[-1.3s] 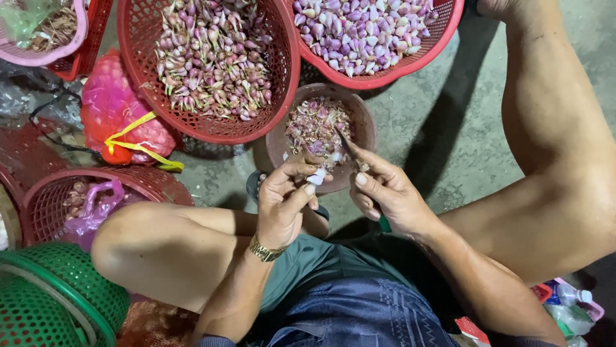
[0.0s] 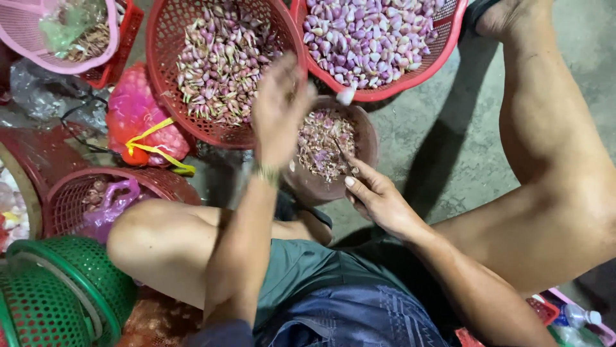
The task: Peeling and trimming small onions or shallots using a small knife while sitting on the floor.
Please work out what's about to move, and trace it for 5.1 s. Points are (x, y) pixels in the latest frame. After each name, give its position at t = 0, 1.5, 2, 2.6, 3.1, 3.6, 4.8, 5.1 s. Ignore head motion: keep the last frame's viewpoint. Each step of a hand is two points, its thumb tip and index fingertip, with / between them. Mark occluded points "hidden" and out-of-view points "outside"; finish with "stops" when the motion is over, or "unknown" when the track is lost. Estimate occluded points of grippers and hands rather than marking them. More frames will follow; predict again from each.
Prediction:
small knife with green handle: (350, 168) (361, 177) (351, 170) (377, 169) (359, 184) (345, 202) (344, 191) (353, 191)
small purple shallot with green tip: hidden (331, 177) (337, 186) (313, 181) (340, 196) (322, 180) (330, 180) (327, 170)
left hand: (312, 86)/(298, 62) (329, 186)/(330, 168) (339, 192)/(335, 179) (319, 178)/(326, 168) (342, 197)/(346, 183) (328, 192)/(319, 179) (332, 181)/(326, 173) (324, 180)/(320, 168)
right hand: (350, 182)/(341, 159) (346, 181)/(348, 139) (338, 195)/(340, 148) (357, 184)/(361, 135) (348, 195)/(343, 152) (350, 213)/(329, 177) (350, 197)/(336, 179) (354, 197)/(338, 161)

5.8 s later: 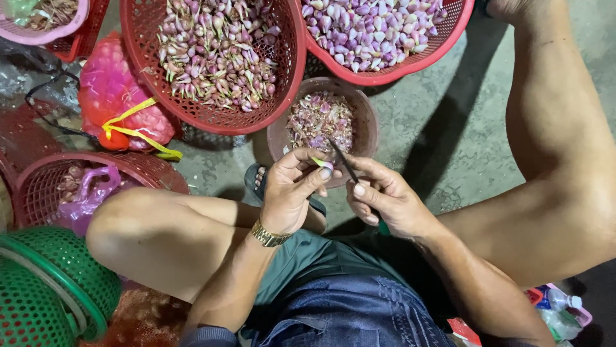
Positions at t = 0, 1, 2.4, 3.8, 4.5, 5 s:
small knife with green handle: (355, 179) (354, 185) (365, 161) (344, 193) (346, 188) (353, 184)
pink shallot with green sprout: hidden (304, 181) (339, 147) (319, 168) (320, 175) (326, 174)
left hand: (328, 172)/(325, 158) (340, 180)/(332, 173) (332, 144)/(330, 143) (328, 177)/(319, 156) (335, 182)/(321, 177) (325, 178)/(322, 166)
right hand: (357, 187)/(343, 155) (355, 188)/(339, 163) (364, 161)/(357, 131) (352, 205)/(333, 165) (351, 199)/(333, 171) (356, 192)/(340, 168)

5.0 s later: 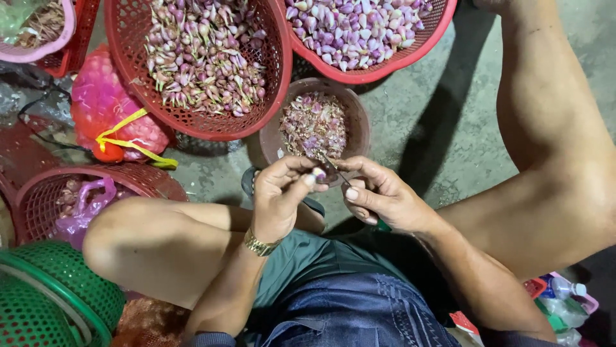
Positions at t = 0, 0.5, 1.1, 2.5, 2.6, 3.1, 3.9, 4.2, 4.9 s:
small knife with green handle: (346, 183) (352, 180) (352, 181) (350, 188) (351, 192) (348, 193) (347, 196) (349, 196) (358, 175)
left hand: (318, 178)/(315, 167) (310, 171)/(313, 158) (311, 174)/(315, 160) (317, 179)/(312, 168) (317, 179)/(313, 168) (324, 184)/(311, 178) (319, 177)/(314, 166) (317, 177)/(313, 170) (313, 176)/(314, 156)
right hand: (349, 190)/(333, 168) (352, 184)/(336, 158) (352, 190)/(332, 151) (355, 194)/(333, 160) (355, 198)/(334, 160) (352, 198)/(331, 162) (354, 208)/(331, 162) (354, 208)/(330, 163) (357, 184)/(340, 142)

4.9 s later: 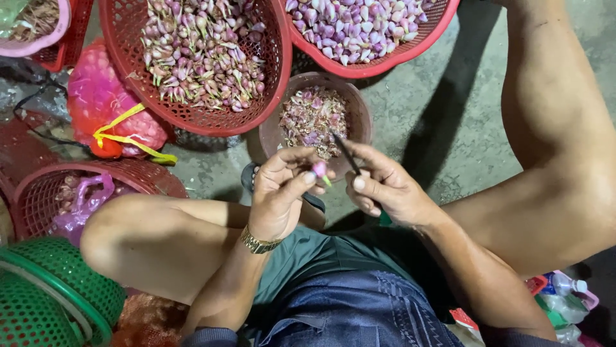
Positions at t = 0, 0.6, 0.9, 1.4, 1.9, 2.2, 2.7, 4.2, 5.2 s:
small knife with green handle: (357, 173) (340, 188) (339, 184) (353, 159) (369, 158) (342, 164) (349, 161) (342, 188) (339, 182)
pink shallot with green sprout: (320, 170) (309, 170) (313, 175) (339, 107) hidden hidden hidden hidden hidden
small whitish shallot: hidden hidden hidden hidden hidden hidden (306, 121) (320, 171) (313, 162)
left hand: (312, 174)/(313, 153) (318, 174)/(304, 167) (322, 177)/(312, 172) (334, 112)/(334, 99) (209, 33)/(199, 17) (221, 55)/(218, 36) (310, 130)/(305, 105) (326, 180)/(313, 171) (321, 167)/(309, 159)
right hand: (356, 182)/(339, 140) (342, 204)/(323, 164) (343, 197)/(328, 169) (353, 149)/(340, 126) (342, 175)/(339, 159) (333, 176)/(322, 137) (354, 162)/(330, 130) (345, 198)/(321, 165) (346, 195)/(327, 155)

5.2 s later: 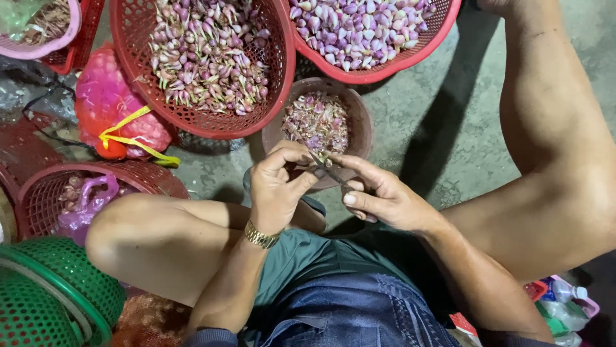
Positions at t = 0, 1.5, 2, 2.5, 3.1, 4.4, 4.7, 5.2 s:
small knife with green handle: (343, 184) (344, 181) (343, 183) (344, 189) (353, 181) (353, 178) (360, 164) (351, 183)
left hand: (324, 170)/(313, 161) (318, 173)/(310, 156) (318, 171)/(309, 156) (319, 171)/(313, 152) (321, 172)/(315, 153) (314, 165)/(311, 155) (311, 168)/(306, 154) (323, 172)/(310, 149)
right hand: (349, 198)/(331, 157) (349, 191)/(329, 159) (347, 196)/(328, 159) (348, 202)/(334, 149) (353, 187)/(335, 152) (351, 188)/(337, 153) (359, 170)/(351, 133) (351, 195)/(335, 155)

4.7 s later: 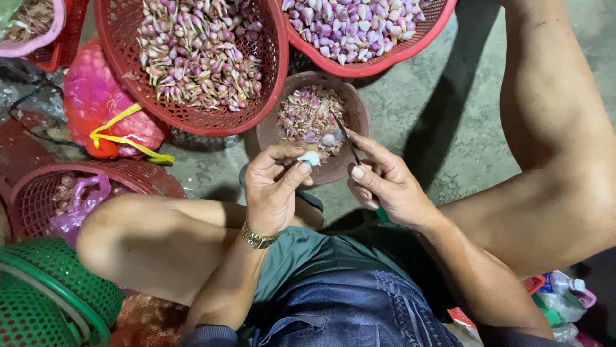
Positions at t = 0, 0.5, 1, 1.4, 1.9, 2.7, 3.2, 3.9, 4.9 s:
small knife with green handle: (357, 161) (349, 180) (349, 181) (351, 167) (361, 155) (373, 162) (363, 154) (375, 158) (340, 179)
cluster of unpeeled shallots: hidden hidden hidden hidden hidden hidden (252, 67) (327, 171) (304, 162)
left hand: (307, 166)/(301, 152) (319, 170)/(306, 147) (314, 168)/(301, 146) (314, 167)/(301, 145) (249, 16)/(234, 1) (203, 51)/(195, 32) (263, 65)/(253, 51) (323, 171)/(328, 160) (319, 174)/(312, 156)
right hand: (357, 168)/(347, 130) (348, 192)/(331, 152) (345, 196)/(330, 148) (347, 174)/(336, 136) (351, 161)/(340, 161) (347, 174)/(341, 165) (338, 161)/(335, 156) (345, 168)/(344, 157) (345, 190)/(324, 157)

